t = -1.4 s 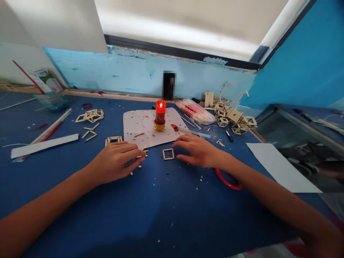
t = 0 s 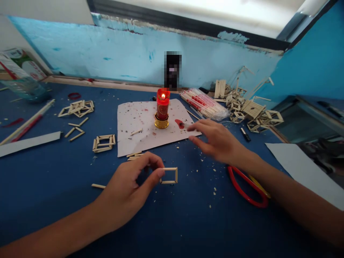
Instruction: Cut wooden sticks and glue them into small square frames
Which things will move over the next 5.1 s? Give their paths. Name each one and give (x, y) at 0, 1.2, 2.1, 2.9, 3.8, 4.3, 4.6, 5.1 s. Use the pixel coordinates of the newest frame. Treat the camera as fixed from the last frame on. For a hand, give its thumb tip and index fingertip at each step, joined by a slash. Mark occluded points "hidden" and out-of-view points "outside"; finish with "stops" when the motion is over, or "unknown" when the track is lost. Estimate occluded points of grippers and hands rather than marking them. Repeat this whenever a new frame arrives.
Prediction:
small square wooden stick frame: (169, 176) (156, 155) (159, 171) (164, 167) (162, 181) (163, 168) (162, 166) (161, 163)
translucent glue stick with blackened tip: (186, 127) (192, 116) (187, 162) (185, 151) (187, 166) (185, 159) (184, 163) (184, 160)
left hand: (164, 168)/(162, 172) (151, 146)/(153, 148) (154, 150)/(162, 162) (153, 175)/(167, 180) (165, 173)/(172, 178) (165, 173)/(165, 167) (163, 170)/(166, 166) (163, 170)/(165, 173)
right hand: (188, 138)/(185, 133) (193, 117)/(194, 120) (162, 177)/(167, 177) (166, 162)/(173, 166) (165, 175)/(164, 175) (170, 165)/(172, 168) (164, 173)/(166, 175) (162, 175)/(168, 170)

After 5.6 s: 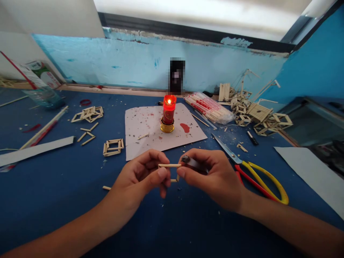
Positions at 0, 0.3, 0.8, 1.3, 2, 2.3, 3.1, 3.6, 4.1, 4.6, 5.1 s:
small square wooden stick frame: (170, 172) (168, 171) (166, 170) (157, 160) (154, 159) (154, 157) (156, 157) (155, 157) (157, 160) stops
translucent glue stick with blackened tip: (195, 164) (192, 166) (193, 164) (193, 97) (186, 91) (186, 89) (191, 84) (192, 87) (188, 101) (192, 88) (187, 96)
left hand: (172, 167)/(169, 167) (174, 164)/(169, 164) (169, 161)/(165, 160) (157, 149)/(155, 152) (154, 149)/(154, 153) (154, 148)/(154, 153) (153, 148)/(153, 151) (156, 150)/(154, 154) (155, 149)/(154, 154) (159, 151)/(156, 155) (157, 151)/(154, 156)
right hand: (173, 172)/(180, 174) (169, 181)/(176, 178) (172, 177)/(181, 174) (193, 100)/(192, 99) (179, 92)/(179, 95) (177, 91)/(181, 96) (180, 87)/(186, 96) (179, 91)/(187, 99) (187, 103)/(183, 102) (183, 92)/(184, 98) (181, 94)/(180, 100)

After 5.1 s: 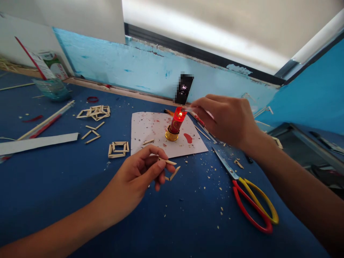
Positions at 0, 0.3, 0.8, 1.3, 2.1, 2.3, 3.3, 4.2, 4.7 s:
small square wooden stick frame: (169, 169) (173, 174) (175, 180) (176, 183) (178, 185) (178, 185) (176, 184) (173, 182) (172, 186)
translucent glue stick with blackened tip: (200, 111) (206, 164) (202, 174) (201, 177) (202, 181) (202, 180) (200, 182) (195, 182) (193, 184)
left hand: (171, 160)/(167, 163) (176, 163)/(169, 165) (179, 168)/(174, 169) (179, 170)/(175, 172) (180, 172)/(177, 175) (178, 171)/(176, 175) (176, 170)/(178, 173) (187, 190)/(182, 181) (189, 189)/(179, 190)
right hand: (195, 109)/(192, 113) (200, 169)/(198, 166) (193, 179)/(191, 173) (192, 182)/(190, 176) (193, 187)/(189, 179) (193, 186)/(189, 179) (192, 184)/(189, 178) (191, 184)/(187, 180) (192, 187)/(187, 181)

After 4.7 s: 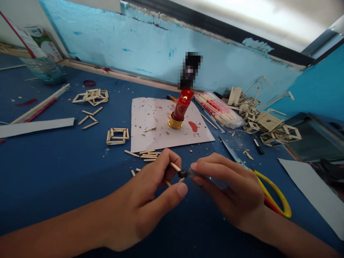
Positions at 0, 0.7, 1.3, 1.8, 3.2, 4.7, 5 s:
small square wooden stick frame: (174, 176) (174, 180) (175, 181) (173, 179) (174, 175) (174, 92) (174, 94)
translucent glue stick with blackened tip: (199, 175) (199, 178) (198, 178) (197, 176) (197, 174) (199, 92) (197, 92)
left hand: (194, 181)/(182, 181) (193, 186)/(183, 183) (188, 191)/(184, 184) (190, 193)/(180, 181) (180, 174)/(182, 172) (180, 105)/(172, 88) (183, 106)/(176, 89)
right hand: (196, 178)/(191, 171) (196, 179)/(190, 175) (198, 177)/(190, 175) (197, 178)/(189, 174) (196, 176)/(191, 174) (203, 87)/(199, 91) (202, 87)/(196, 94)

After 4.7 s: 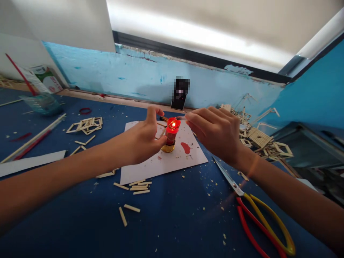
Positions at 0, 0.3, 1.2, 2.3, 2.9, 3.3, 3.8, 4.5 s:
small square wooden stick frame: (163, 123) (164, 124) (159, 214) (177, 212) (180, 217) (179, 217) (180, 219) (186, 220)
translucent glue stick with blackened tip: (188, 119) (187, 119) (196, 171) (210, 175) stops
left hand: (170, 136)/(163, 118) (173, 137)/(166, 118) (167, 232)/(184, 166) (148, 163)/(140, 174) (176, 211)/(178, 209) (176, 210)/(179, 214) (177, 212)/(178, 220) (180, 218)/(184, 221)
right hand: (189, 119)/(187, 122) (189, 119)/(184, 123) (192, 192)/(187, 184) (187, 213)/(190, 221) (185, 217)/(188, 225) (184, 217)/(185, 225) (185, 218)/(182, 223) (186, 225)/(186, 220)

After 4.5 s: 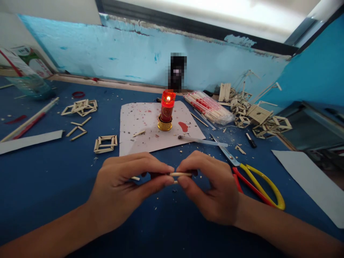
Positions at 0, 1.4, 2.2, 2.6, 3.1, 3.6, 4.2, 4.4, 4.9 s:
small square wooden stick frame: (178, 177) (185, 173) (188, 175) (186, 173) (187, 170) (181, 167) (171, 182) (171, 179) (163, 180)
left hand: (173, 177)/(175, 176) (180, 170)/(178, 169) (175, 167)/(175, 170) (174, 163)/(174, 168) (165, 149)/(165, 159) (168, 148)/(165, 158) (172, 153)/(164, 162) (171, 153)/(163, 160) (165, 150)/(159, 156)
right hand: (178, 181)/(178, 176) (171, 176)/(175, 173) (171, 179)/(178, 175) (171, 177)/(178, 174) (173, 171)/(178, 170) (169, 170)/(177, 165) (159, 181)/(169, 163) (162, 175)/(167, 168) (164, 180)/(167, 174)

